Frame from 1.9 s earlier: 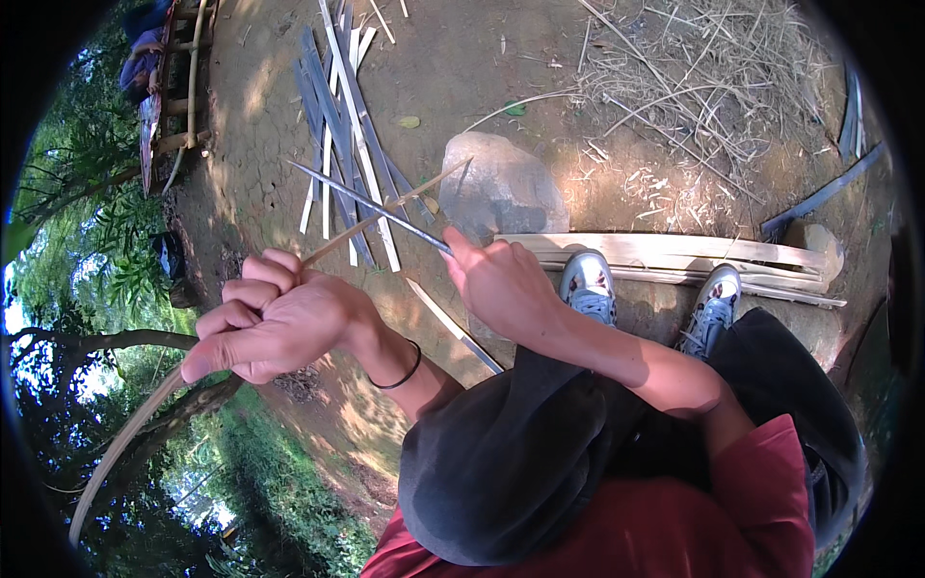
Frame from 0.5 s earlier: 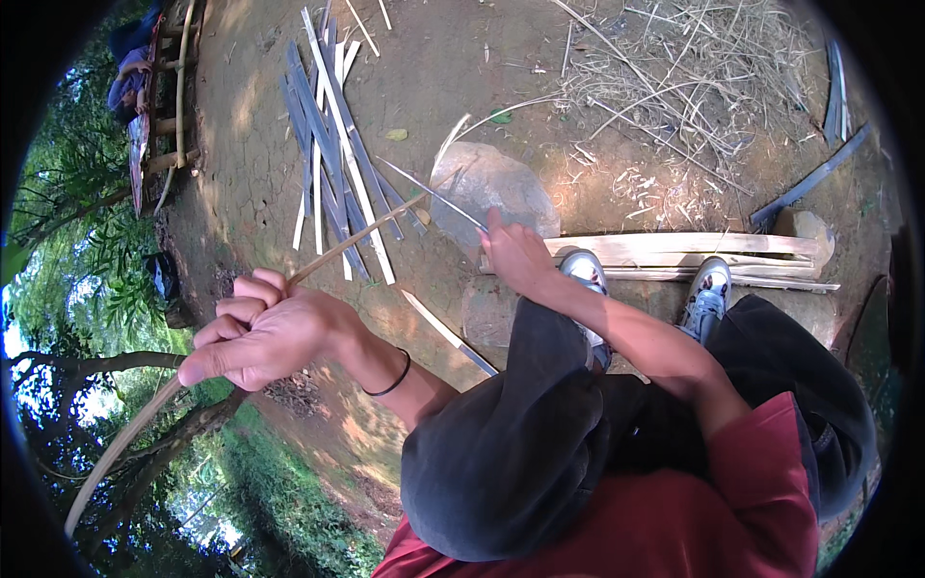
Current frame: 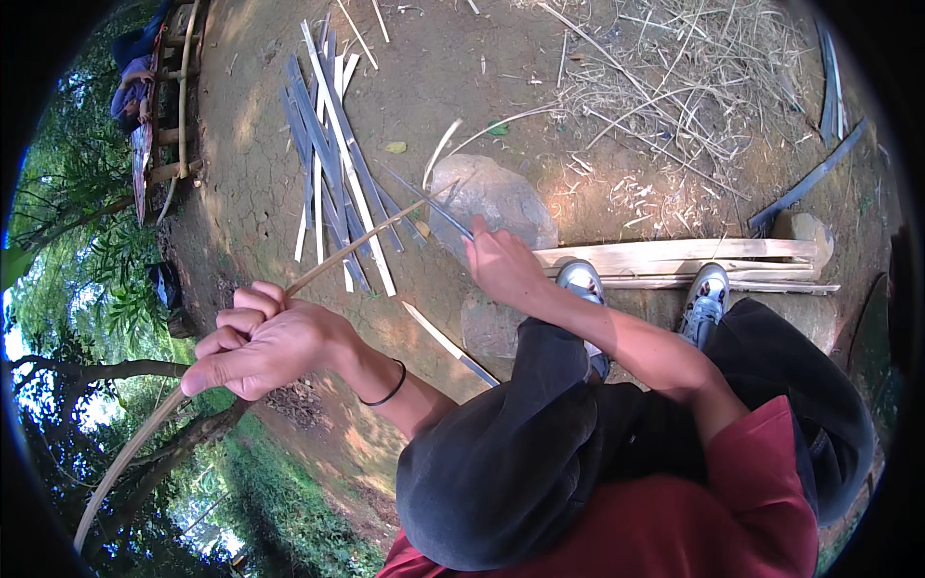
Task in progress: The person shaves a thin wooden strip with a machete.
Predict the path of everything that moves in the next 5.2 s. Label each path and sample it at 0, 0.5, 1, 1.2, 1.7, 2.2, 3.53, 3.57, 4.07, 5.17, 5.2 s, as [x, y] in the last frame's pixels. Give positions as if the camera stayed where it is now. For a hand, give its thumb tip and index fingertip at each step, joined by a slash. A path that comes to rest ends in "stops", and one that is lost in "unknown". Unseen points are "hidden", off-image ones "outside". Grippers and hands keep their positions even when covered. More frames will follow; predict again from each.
machete with reddish handle: [454, 221] [436, 242] [458, 237] [456, 230] [470, 235] [480, 231] [456, 223] [454, 220] [423, 226] [410, 226] [413, 245]
thin wooden strip: [291, 290] [279, 295] [282, 303] [281, 302] [277, 298] [275, 288] [261, 285] [262, 281] [211, 288] [203, 313] [212, 323]
left hand: [183, 399]/[241, 356] [154, 407]/[223, 361] [158, 416]/[226, 366] [162, 417]/[226, 368] [159, 404]/[224, 361] [147, 391]/[215, 350] [141, 362]/[211, 342] [142, 359]/[212, 339] [168, 312]/[227, 300] [175, 318]/[238, 306] [173, 316]/[238, 307]
right hand: [470, 246]/[483, 234] [462, 265]/[476, 257] [485, 254]/[495, 242] [478, 260]/[488, 243] [489, 257]/[501, 249] [490, 256]/[501, 253] [471, 243]/[477, 242] [467, 243]/[474, 241] [445, 262]/[453, 252] [444, 266]/[448, 249] [442, 273]/[446, 256]

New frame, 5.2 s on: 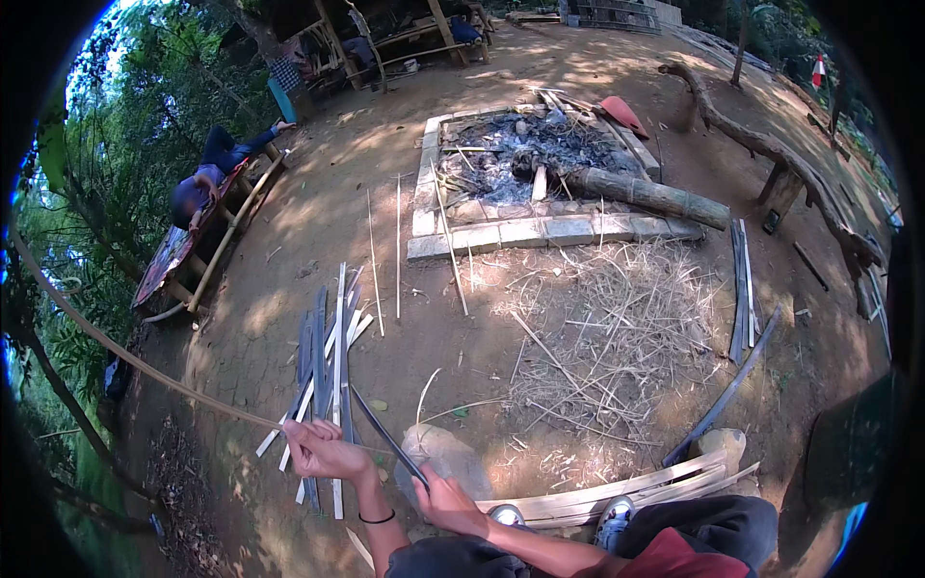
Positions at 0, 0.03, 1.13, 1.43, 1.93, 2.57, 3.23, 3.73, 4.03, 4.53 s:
machete with reddish handle: [403, 457] [402, 468] [441, 467] [442, 477] [442, 482] [445, 484] [415, 445] [410, 455] [403, 461] [433, 470]
thin wooden strip: [301, 433] [303, 441] [358, 431] [350, 433] [350, 437] [343, 440] [338, 426] [360, 427] [356, 437] [359, 445]
left hand: [285, 423]/[320, 443] [284, 422]/[320, 443] [282, 415]/[315, 440] [272, 416]/[308, 442] [272, 422]/[306, 444] [263, 419]/[298, 445] [272, 398]/[301, 420] [281, 410]/[318, 424] [272, 425]/[315, 438] [273, 442]/[319, 450]
right hand: [419, 485]/[422, 477] [417, 489]/[420, 481] [445, 486]/[454, 481] [444, 498]/[451, 495] [448, 502]/[456, 499] [450, 506]/[458, 505] [433, 464]/[435, 467] [426, 482]/[428, 480] [426, 488]/[427, 484] [439, 487]/[443, 479]

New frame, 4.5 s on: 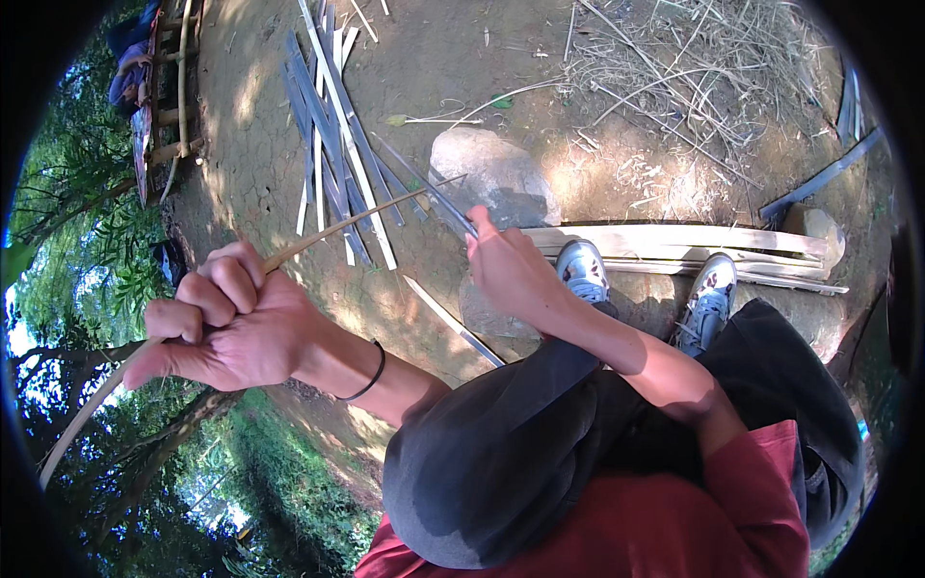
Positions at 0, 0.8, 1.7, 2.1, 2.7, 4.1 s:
machete with reddish handle: [454, 212] [456, 203] [470, 170] [398, 207] [399, 214] [394, 221]
thin wooden strip: [270, 264] [274, 264] [250, 241] [228, 240] [215, 237] [259, 251]
left hand: [138, 386]/[199, 335] [141, 392]/[200, 340] [120, 338]/[185, 308] [126, 346]/[189, 277] [130, 283]/[159, 220] [132, 344]/[192, 303]
right hand: [466, 242]/[472, 223] [469, 232]/[474, 217] [484, 203]/[489, 191] [434, 247]/[434, 224] [433, 254]/[434, 236] [428, 275]/[432, 247]

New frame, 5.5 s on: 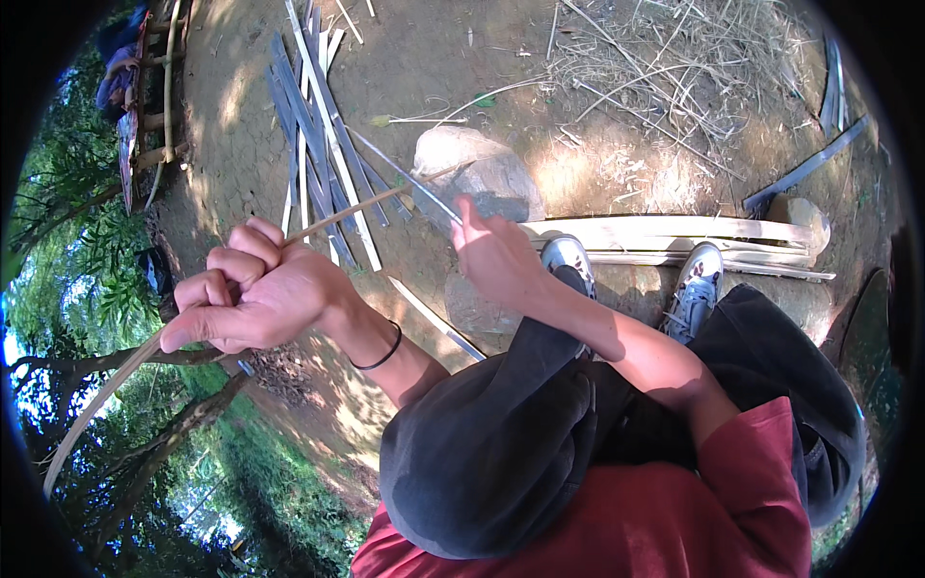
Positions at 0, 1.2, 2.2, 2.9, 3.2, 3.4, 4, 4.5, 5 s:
machete with reddish handle: [434, 198] [435, 194] [425, 192] [391, 208] [431, 201] [440, 207] [451, 208] [445, 216] [465, 210]
thin wooden strip: [288, 243] [290, 227] [269, 248] [250, 271] [246, 268] [253, 273] [240, 270] [244, 272] [242, 264]
left hand: [166, 365]/[222, 302] [157, 348]/[219, 286] [146, 360]/[205, 303] [146, 414]/[189, 337] [143, 405]/[188, 333] [150, 402]/[197, 332] [133, 383]/[184, 328] stops
right hand: [454, 238]/[461, 210] [466, 223]/[478, 201] [442, 224]/[450, 209] [417, 244]/[423, 223] [460, 227]/[467, 214] [457, 232]/[466, 218] [473, 230]/[478, 223] [466, 241]/[472, 227] [479, 237]/[490, 223]

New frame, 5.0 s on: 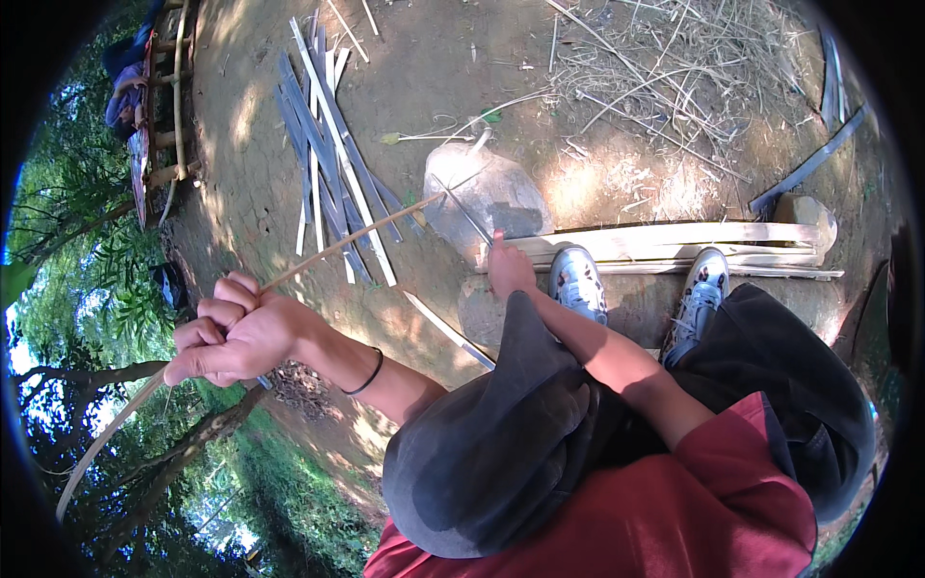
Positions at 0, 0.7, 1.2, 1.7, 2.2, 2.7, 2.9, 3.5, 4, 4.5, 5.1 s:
machete with reddish handle: [477, 225] [468, 194] hidden hidden hidden hidden hidden [690, 10] [661, 28] [646, 54] [677, 33]
thin wooden strip: [266, 288] [218, 271] [64, 136] hidden hidden hidden hidden hidden hidden hidden hidden
left hand: [166, 390]/[217, 346] [148, 319]/[200, 294] [49, 153]/[109, 156] unknown
right hand: [491, 251]/[502, 237] [485, 213]/[493, 205] outside unknown

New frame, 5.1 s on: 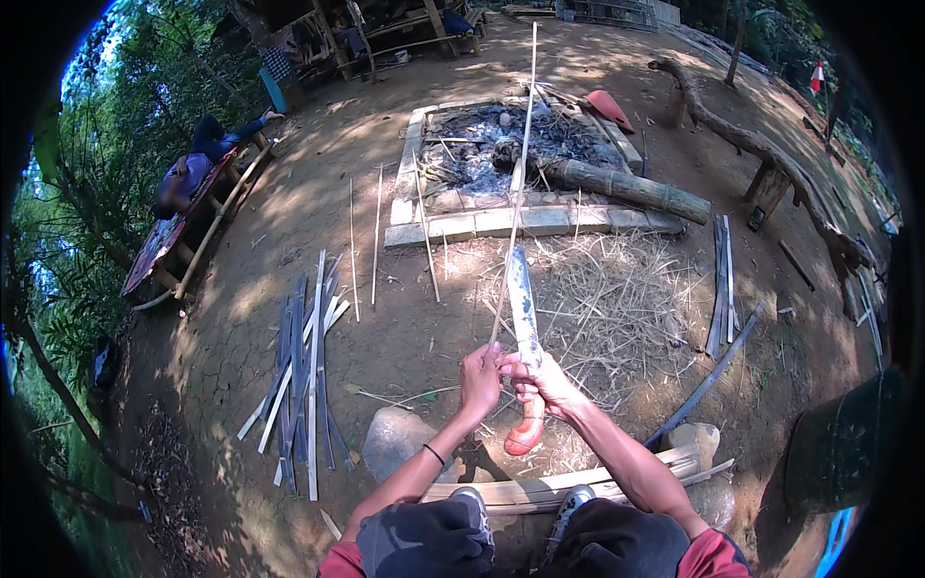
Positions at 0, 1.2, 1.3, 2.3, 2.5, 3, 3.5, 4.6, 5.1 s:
machete with reddish handle: [529, 347] [596, 349] [579, 347] [510, 349] [520, 332] [544, 275] [539, 275] [541, 281] [528, 285]
thin wooden strip: [519, 202] [461, 303] [463, 356] [458, 412] [459, 355] [523, 258] [536, 256] [537, 260] [525, 265]
left hand: [492, 342]/[498, 364] [448, 359]/[453, 370] [458, 369]/[462, 378] [480, 405]/[452, 431] [438, 330]/[454, 386] unknown
right hand: [506, 367]/[503, 366] [577, 368]/[585, 353] [557, 370]/[565, 351] [503, 388]/[504, 381] [506, 365]/[509, 363] [520, 303]/[532, 304] [519, 307]/[533, 309] [519, 311]/[532, 313] [512, 320]/[527, 322]

